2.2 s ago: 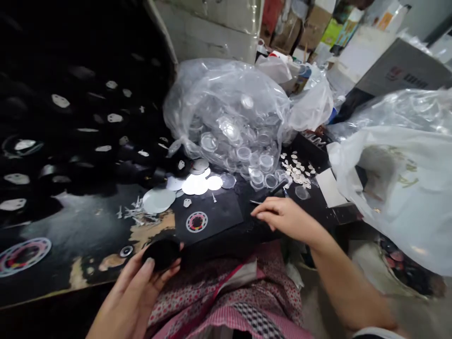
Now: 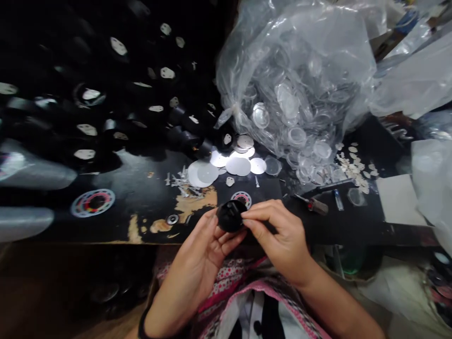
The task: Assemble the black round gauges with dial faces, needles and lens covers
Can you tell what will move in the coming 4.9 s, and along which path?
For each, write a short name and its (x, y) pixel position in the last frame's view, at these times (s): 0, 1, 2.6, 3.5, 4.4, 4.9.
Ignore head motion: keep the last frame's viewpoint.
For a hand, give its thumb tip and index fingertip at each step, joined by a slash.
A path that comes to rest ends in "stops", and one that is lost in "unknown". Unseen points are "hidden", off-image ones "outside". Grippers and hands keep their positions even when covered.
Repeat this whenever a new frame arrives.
black round gauge housing: (231, 216) (224, 206) (227, 203) (212, 197) (217, 206) (222, 213)
small white plastic insert: hidden hidden (356, 172) hidden (245, 206) (240, 210)
left hand: (215, 212)/(223, 212) (217, 200)/(230, 192) (219, 202)/(233, 194) (197, 198)/(217, 187) (216, 204)/(220, 198) (222, 210)/(216, 196)
right hand: (245, 220)/(240, 221) (285, 176)/(282, 178) (366, 174)/(361, 176) (230, 211)/(233, 216) (251, 204)/(252, 209) (246, 212)/(244, 215)

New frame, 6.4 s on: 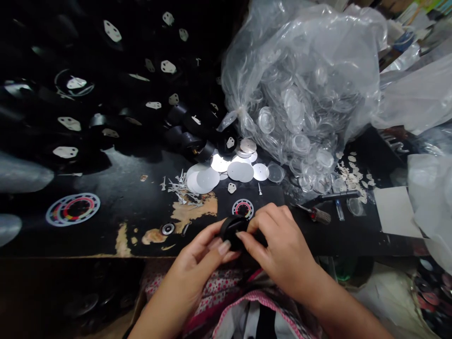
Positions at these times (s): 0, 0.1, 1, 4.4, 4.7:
black round gauge housing: (234, 233) (233, 234) (214, 208) (230, 287) (245, 257)
small white plastic insert: hidden hidden (233, 222) (235, 288) (235, 271)
left hand: (233, 238)/(232, 222) (229, 237)/(228, 223) (209, 213)/(216, 207) (236, 301)/(228, 250) (237, 272)/(233, 231)
right hand: (242, 230)/(249, 238) (242, 228)/(251, 236) (236, 226)/(235, 227) (326, 336)/(277, 319) (245, 269)/(235, 245)

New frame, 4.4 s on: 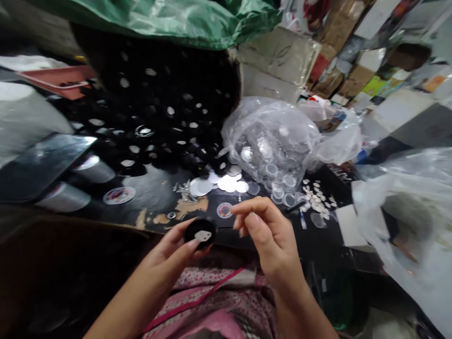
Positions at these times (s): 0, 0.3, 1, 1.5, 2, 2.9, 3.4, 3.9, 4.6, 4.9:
black round gauge housing: (200, 234) (214, 229) (211, 220) (191, 232) (190, 216) (204, 212) (203, 217) (198, 212) (192, 205) (197, 210)
small red and grey dial face: (225, 210) (225, 210) (225, 210) (225, 210) (219, 215) (205, 213) (203, 217) (199, 211) (192, 204) (197, 210)
small white plastic insert: (203, 235) (205, 230) (209, 220) (193, 232) (187, 216) hidden hidden hidden hidden hidden
white gauge needle: (239, 199) (239, 199) (239, 199) (239, 199) (239, 199) (239, 199) (239, 199) (239, 199) (232, 202) (231, 204)
left hand: (201, 234)/(203, 218) (207, 235)/(210, 216) (204, 219)/(206, 215) (193, 225)/(195, 222) (188, 213)/(194, 211) (198, 211)/(202, 209) (205, 215)/(205, 210) unknown
right hand: (234, 226)/(216, 222) (212, 233)/(208, 221) (216, 217)/(222, 226) (217, 220)/(217, 213) (223, 219)/(221, 210) (212, 207)/(210, 208) (210, 213)/(217, 214) (238, 202)/(236, 205) (238, 203)/(236, 205) (234, 203)/(234, 206)

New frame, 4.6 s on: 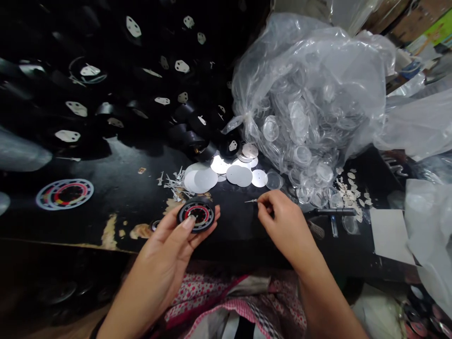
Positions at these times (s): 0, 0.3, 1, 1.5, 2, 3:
black round gauge housing: (196, 216) (204, 222) (205, 217) (219, 214) (225, 219) (202, 216)
small red and grey dial face: (196, 217) (205, 224) (204, 218) (218, 216) (225, 222) (207, 217)
white gauge needle: (251, 201) (249, 201) (230, 222) (227, 224) (226, 224) (205, 217)
left hand: (195, 209)/(202, 202) (200, 218)/(206, 209) (203, 212)/(213, 205) (220, 213)/(218, 201) (228, 225)/(226, 210) (203, 214)/(206, 211)
right hand: (261, 204)/(258, 207) (254, 202)/(253, 206) (234, 222)/(236, 224) (236, 223)/(236, 232) (236, 224)/(234, 235) (386, 223)/(363, 234)

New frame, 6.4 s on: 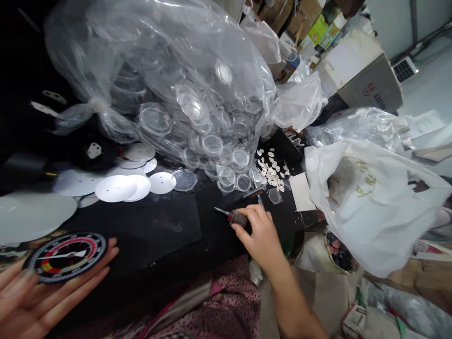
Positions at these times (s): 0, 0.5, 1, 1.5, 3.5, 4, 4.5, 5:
black round gauge housing: hidden hidden (85, 271) (40, 290) hidden hidden hidden hidden
small red and grey dial face: hidden hidden (85, 271) (39, 287) hidden hidden hidden hidden
short red-handled screwdriver: (234, 218) (262, 219) hidden hidden hidden hidden hidden hidden
right hand: (236, 223)/(235, 212) (259, 217)/(260, 208) unknown

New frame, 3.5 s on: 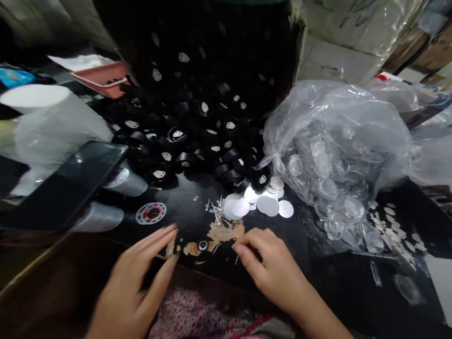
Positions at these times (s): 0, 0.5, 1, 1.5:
black round gauge housing: hidden (227, 187) (230, 236) (235, 246)
right hand: (244, 241)/(242, 251) (252, 231)/(247, 234) (261, 219)/(261, 210) (266, 207)/(267, 191)

